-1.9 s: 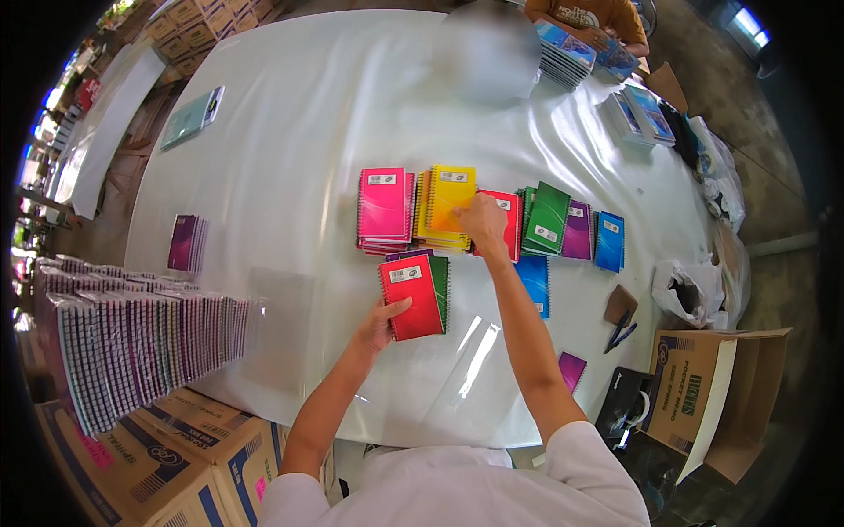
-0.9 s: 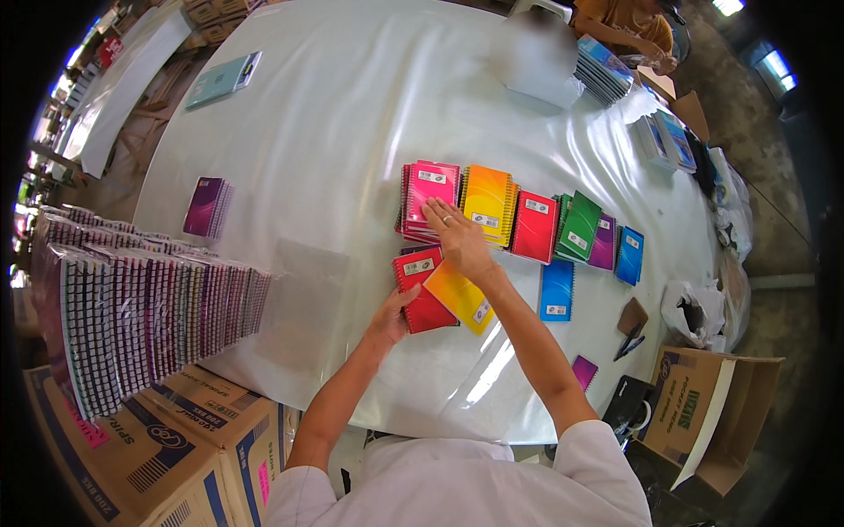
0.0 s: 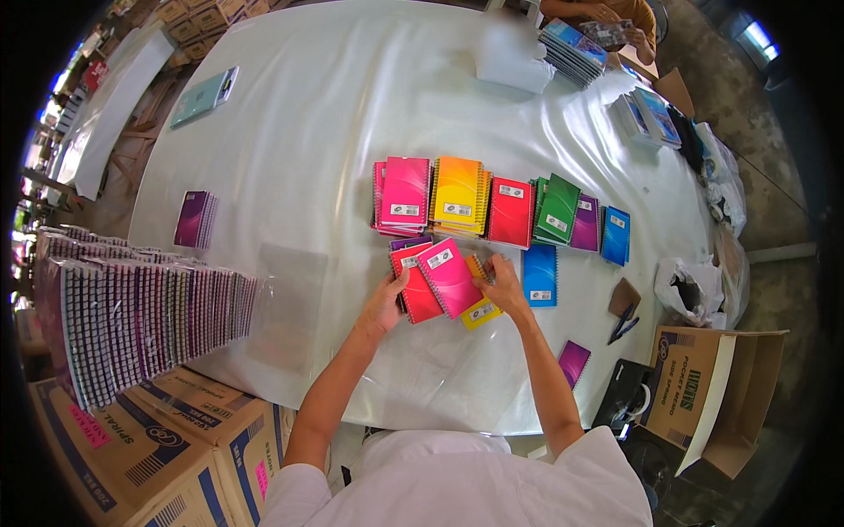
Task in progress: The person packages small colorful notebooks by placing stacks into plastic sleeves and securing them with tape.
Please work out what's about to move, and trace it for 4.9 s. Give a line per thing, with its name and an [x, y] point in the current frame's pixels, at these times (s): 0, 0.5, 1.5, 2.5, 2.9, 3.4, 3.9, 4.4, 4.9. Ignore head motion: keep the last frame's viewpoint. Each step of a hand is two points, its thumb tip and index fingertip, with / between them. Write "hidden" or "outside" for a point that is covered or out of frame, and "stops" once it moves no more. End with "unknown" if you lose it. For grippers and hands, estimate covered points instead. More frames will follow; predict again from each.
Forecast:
stack of colorful spiral notebooks: [422, 283] [419, 283] [458, 287] [439, 287] [422, 275] [399, 270] [422, 289] [489, 310] [518, 308]
yellow spiral notebook: [480, 295] [480, 299] [469, 305] [456, 313] [448, 307] [431, 306] [448, 330] [491, 356] [517, 351]
green spiral notebook: [558, 208] [558, 208] [569, 208] [441, 278] [447, 281] [428, 295] [452, 317] hidden hidden
red spiral notebook: [509, 212] [509, 212] [509, 212] [482, 240] [416, 264] [384, 275] [409, 294] hidden hidden
yellow spiral notebook: [456, 191] [456, 191] [456, 191] [456, 191] [460, 186] [400, 258] [413, 270] hidden hidden
pink spiral notebook: [405, 191] [405, 191] [405, 191] [405, 191] [405, 191] [405, 191] [457, 267] [482, 306] [511, 304]
blue spiral notebook: [616, 236] [616, 236] [616, 236] [616, 236] [616, 236] [616, 236] [616, 236] [612, 236] [612, 281]
left hand: [405, 267]/[416, 262] [399, 274]/[408, 263] [444, 278]/[450, 264] [408, 279]/[430, 269] [405, 280]/[415, 259] [380, 280]/[393, 257] [389, 294]/[420, 275] [448, 309]/[471, 293] [480, 308]/[498, 293]
right hand: [473, 282]/[486, 268] [472, 281]/[485, 260] [570, 217]/[593, 221] [496, 260]/[509, 262] [475, 203]/[491, 206] [422, 208]/[446, 206] [432, 242]/[411, 236] [608, 235]/[626, 239] [609, 265]/[603, 255]

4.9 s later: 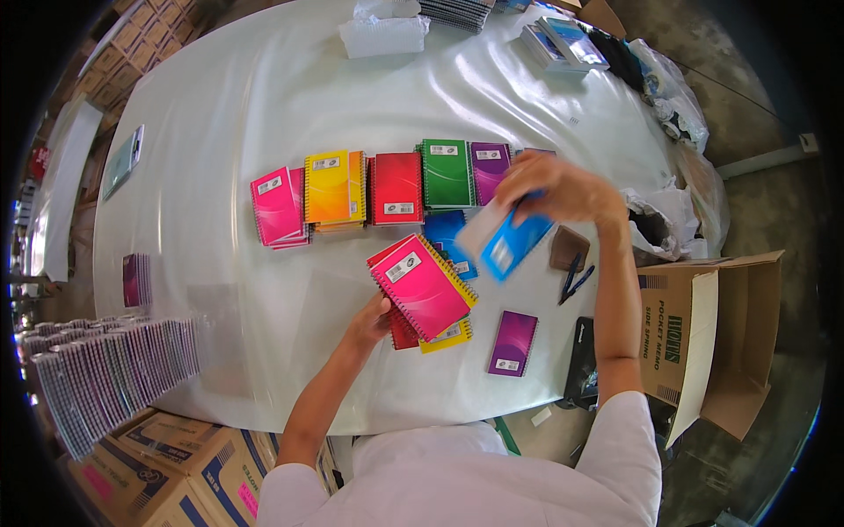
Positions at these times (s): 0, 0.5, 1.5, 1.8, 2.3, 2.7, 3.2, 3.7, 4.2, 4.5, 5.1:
stack of colorful spiral notebooks: [421, 292] [424, 326] [386, 354] [383, 356] [373, 353] [372, 358] [372, 358] [367, 360] [370, 360] stops
pink spiral notebook: [421, 287] [424, 305] hidden hidden hidden hidden hidden hidden hidden hidden hidden
blue spiral notebook: [514, 240] [444, 345] hidden hidden [378, 350] stops
clear plastic wrapping sheet: [359, 386] [359, 386] [359, 386] [359, 386] [359, 386] [359, 386] [349, 399] [319, 428] [314, 425] [312, 422] [324, 408]
left hand: [381, 301]/[412, 276] [413, 346]/[416, 295] [364, 354]/[373, 308] [362, 354]/[365, 316] [366, 338]/[365, 316] [340, 339]/[348, 319] [336, 352]/[342, 332] [363, 354]/[350, 313] [384, 378]/[353, 311] [385, 365]/[353, 309] [373, 351]/[354, 308]
right hand: [515, 219]/[501, 210] [440, 348]/[448, 291] [385, 361]/[410, 326] [384, 366]/[408, 328] [377, 350]/[404, 344] [426, 372]/[455, 364] [449, 381]/[458, 383] [383, 389]/[403, 383] [376, 385]/[394, 375] [374, 389]/[395, 376] [471, 394]/[478, 390]

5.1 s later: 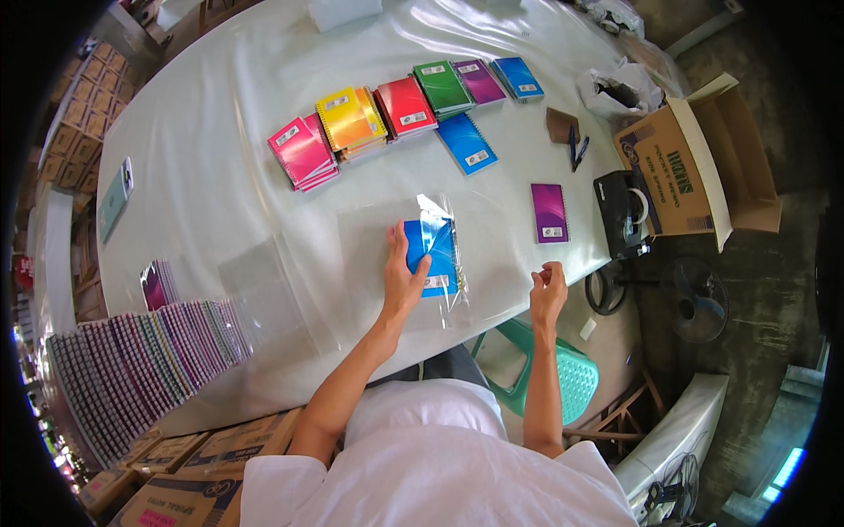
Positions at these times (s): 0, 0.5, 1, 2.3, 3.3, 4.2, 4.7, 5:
clear plastic wrapping sheet: [417, 261] [419, 262] [422, 263] [436, 261] [441, 261] [435, 262] [432, 262] [442, 263]
left hand: [427, 257]/[397, 221] [432, 254]/[400, 223] [432, 256]/[402, 226] [402, 245]/[404, 206] [436, 259]/[457, 238] [424, 255]/[459, 189] [422, 259]/[451, 185] [432, 253]/[458, 185]
right hand: [530, 276]/[535, 268] [465, 297]/[459, 269] [471, 287]/[452, 272] [427, 276]/[435, 271] [483, 275]/[453, 270] [643, 246]/[635, 246] [581, 254]/[584, 256] [439, 270]/[450, 260]

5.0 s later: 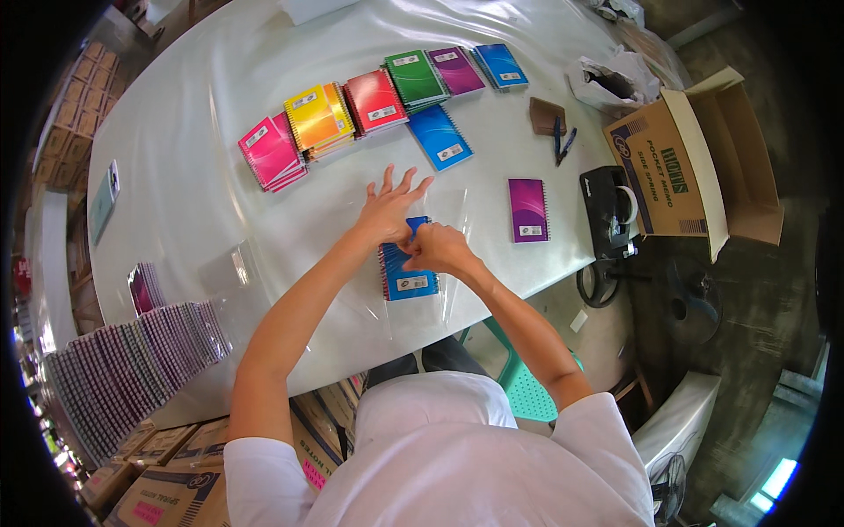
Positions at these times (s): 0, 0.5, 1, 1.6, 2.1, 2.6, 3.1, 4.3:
clear plastic wrapping sheet: hidden hidden [339, 262] [302, 257] [277, 243] [283, 204] [283, 202] [288, 213]
left hand: [402, 251]/[429, 180] [409, 245]/[401, 173] [377, 255]/[361, 235] [396, 295]/[388, 244] [379, 304]/[378, 277] [383, 283]/[383, 256] [300, 215]/[259, 198] [320, 280]/[285, 250]
right hand: [408, 270]/[420, 259] [438, 264]/[459, 263] [432, 246]/[440, 232] [433, 295]/[436, 244] [447, 301]/[447, 272] [422, 288]/[425, 272] [459, 267]/[453, 237] [484, 210]/[476, 194]

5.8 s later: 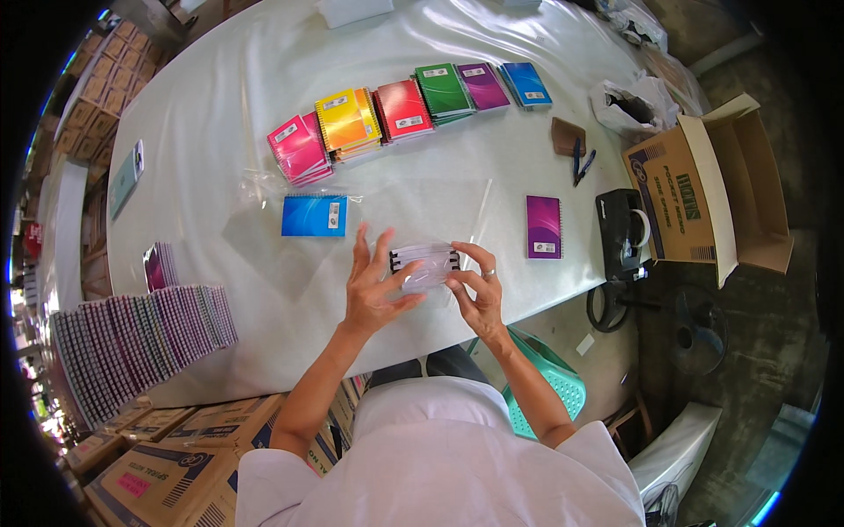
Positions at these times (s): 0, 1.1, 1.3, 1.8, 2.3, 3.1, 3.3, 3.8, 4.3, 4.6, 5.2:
stack of colorful spiral notebooks: [425, 266] [427, 266] [427, 268] [430, 270] [418, 271] [432, 273] [432, 272] [428, 270] [440, 255] stops
left hand: [420, 294]/[421, 266] [417, 269]/[427, 245] [413, 279]/[426, 252] [394, 294]/[416, 262] [378, 292]/[403, 260] [409, 294]/[428, 261] [417, 292]/[433, 253] [373, 213]/[366, 182] [428, 299]/[414, 208] [436, 294]/[434, 210] [412, 287]/[411, 253]
right hand: [439, 292]/[446, 280] [436, 268]/[430, 249] [439, 271]/[427, 257] [640, 264]/[643, 262] [643, 271]/[635, 269] [432, 291]/[431, 304] [434, 291]/[431, 302] [387, 288]/[385, 277] [449, 288]/[451, 233] [468, 295]/[466, 277] [452, 294]/[454, 258]

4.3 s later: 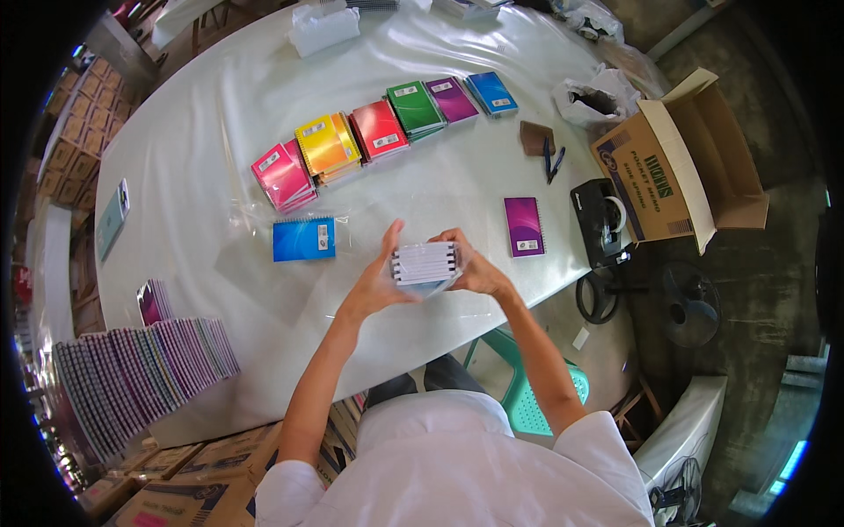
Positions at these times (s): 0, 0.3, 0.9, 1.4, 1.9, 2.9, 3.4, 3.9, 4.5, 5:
left hand: [421, 306]/[397, 222] [429, 298]/[416, 220] [404, 297]/[399, 264] [404, 292]/[408, 259] [407, 284]/[412, 266] [411, 299]/[406, 268] [404, 284]/[414, 263] [414, 264]/[422, 248] [401, 292]/[424, 257] [394, 292]/[418, 257]
right hand: [439, 293]/[434, 241] [459, 296]/[455, 278] [443, 298]/[441, 263] [438, 295]/[438, 263] [436, 284]/[442, 266] [430, 289]/[436, 263] [438, 283]/[439, 266] [436, 264]/[428, 248] [586, 240]/[587, 232] [632, 269]/[625, 267]

